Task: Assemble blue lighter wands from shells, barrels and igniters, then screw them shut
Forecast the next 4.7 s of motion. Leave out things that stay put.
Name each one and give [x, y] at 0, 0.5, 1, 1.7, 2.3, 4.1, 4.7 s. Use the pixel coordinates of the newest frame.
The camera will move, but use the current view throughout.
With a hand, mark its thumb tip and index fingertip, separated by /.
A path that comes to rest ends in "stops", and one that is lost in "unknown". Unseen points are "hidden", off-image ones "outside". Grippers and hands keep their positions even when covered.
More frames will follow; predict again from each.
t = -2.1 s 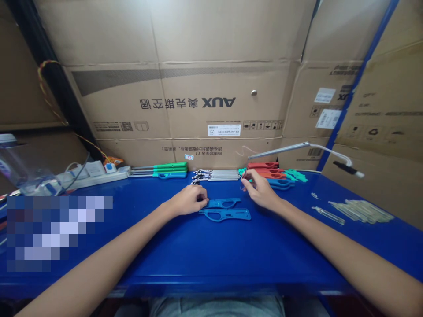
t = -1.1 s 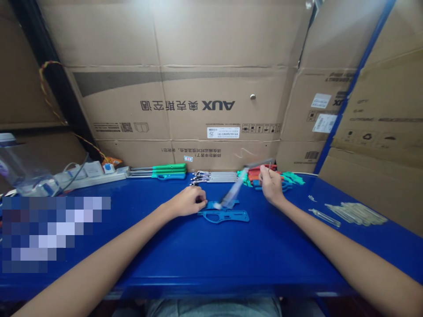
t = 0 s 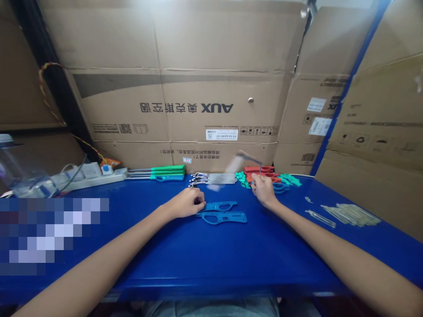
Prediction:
metal lighter barrel with white wires and igniter: [249, 158] [247, 174] [258, 165] [276, 153] [268, 153] [217, 198] [214, 197]
small red-handled screwdriver: hidden hidden hidden hidden hidden [299, 170] [232, 201]
right hand: [251, 172]/[259, 185] [246, 176]/[256, 189] [246, 176]/[255, 189] [247, 174]/[256, 188] [244, 176]/[254, 189] [296, 175]/[296, 175] [221, 208]/[221, 205]

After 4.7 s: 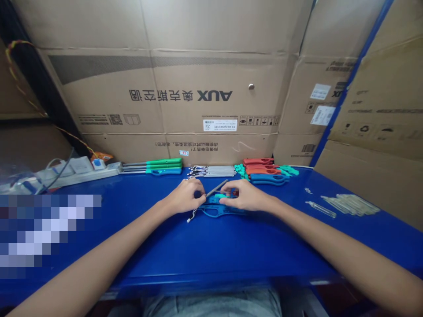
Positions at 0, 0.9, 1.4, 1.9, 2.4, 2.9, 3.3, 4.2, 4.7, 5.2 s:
small red-handled screwdriver: [231, 194] [227, 211] [227, 212] [228, 212] [228, 213] [228, 213] [228, 213] [234, 200] [235, 200] [229, 199]
green plastic trigger: [221, 195] [217, 206] stops
left hand: [204, 196]/[205, 200] [208, 206]/[212, 208] [208, 204]/[211, 207] [208, 204]/[211, 208] [207, 204]/[209, 208] [207, 205]/[210, 207] [206, 205]/[209, 208] [206, 197]/[202, 199] [202, 191]/[201, 194] [212, 190]/[214, 189]
right hand: [220, 202]/[220, 198] [219, 212]/[219, 209] [223, 207]/[217, 208] [230, 206]/[219, 210] [228, 208]/[218, 210] [229, 207]/[219, 212] [229, 207]/[219, 211] [231, 194]/[224, 196] [231, 194]/[224, 196] [226, 197]/[219, 186]

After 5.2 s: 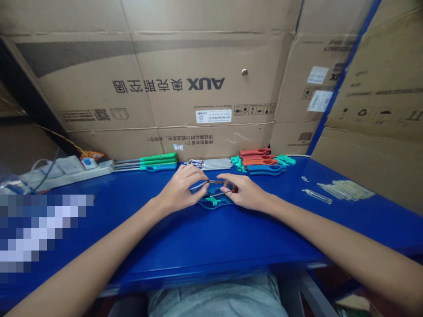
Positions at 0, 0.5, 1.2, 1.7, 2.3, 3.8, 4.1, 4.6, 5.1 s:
metal lighter barrel with white wires and igniter: [211, 181] [211, 183] [203, 191] [203, 191] [194, 180] [193, 176] [191, 180] [189, 184] [187, 191]
small red-handled screwdriver: [225, 192] [227, 190] [228, 196] [227, 195] [236, 183] [240, 174] [235, 187] [231, 200] [231, 201]
left hand: [207, 184]/[209, 183] [209, 186]/[212, 185] [212, 193]/[212, 195] [213, 193]/[213, 195] [191, 168]/[199, 163] [198, 177]/[200, 178] [196, 179]/[199, 181] [196, 185]/[200, 184] [196, 191]/[198, 187]
right hand: [222, 190]/[215, 179] [223, 187]/[220, 184] [228, 186]/[223, 188] [231, 185]/[223, 189] [229, 176]/[226, 176] [229, 169]/[229, 174] [227, 188]/[226, 182] [227, 197]/[224, 196] [231, 194]/[224, 195]

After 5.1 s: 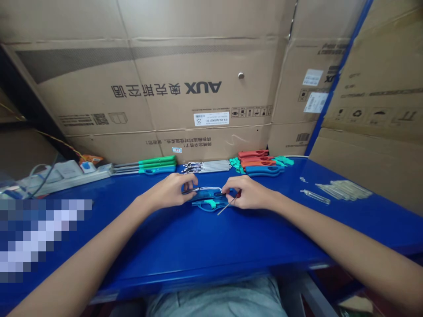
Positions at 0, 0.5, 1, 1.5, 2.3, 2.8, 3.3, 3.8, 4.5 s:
metal lighter barrel with white wires and igniter: [185, 194] [182, 200] [173, 208] [175, 207] [174, 210] [196, 203] stops
small red-handled screwdriver: [230, 203] [230, 205] [230, 206] [230, 203] [231, 210] stops
left hand: [194, 193]/[196, 189] [191, 203]/[193, 203] [196, 207]/[196, 205] [196, 205]/[195, 204] [197, 207]/[195, 207] [211, 208]/[208, 201] [210, 209]/[207, 204] stops
right hand: [229, 196]/[222, 197] [228, 197]/[222, 198] [229, 197]/[222, 199] [230, 195]/[225, 197] [231, 202]/[224, 205] [232, 204]/[223, 206] [232, 204]/[222, 206] [231, 202]/[222, 204] [232, 203]/[224, 207]

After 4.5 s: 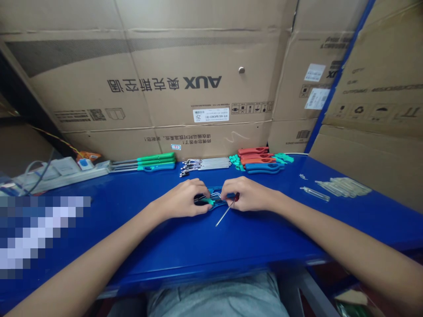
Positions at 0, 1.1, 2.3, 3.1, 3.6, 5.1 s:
left hand: [211, 207]/[210, 202] [211, 207]/[212, 204] [212, 206]/[208, 202] [210, 205]/[208, 203] [207, 206]/[204, 202] [203, 207]/[201, 204]
right hand: [231, 200]/[224, 204] [227, 197]/[222, 201] [230, 201]/[224, 204] [227, 203]/[220, 207] [226, 202]/[218, 207] [223, 204]/[212, 205]

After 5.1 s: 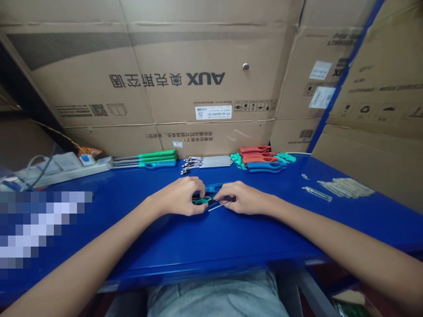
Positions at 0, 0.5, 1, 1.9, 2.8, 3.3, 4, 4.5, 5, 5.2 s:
left hand: [204, 205]/[202, 201] [204, 205]/[202, 200] [206, 203]/[206, 199] [210, 201]/[209, 198] [208, 198]/[209, 200] [211, 196]/[207, 200] [212, 198]/[208, 202] stops
right hand: [225, 202]/[213, 203] [223, 203]/[212, 204] [225, 205]/[220, 208] [227, 206]/[224, 207] [227, 205]/[223, 208] stops

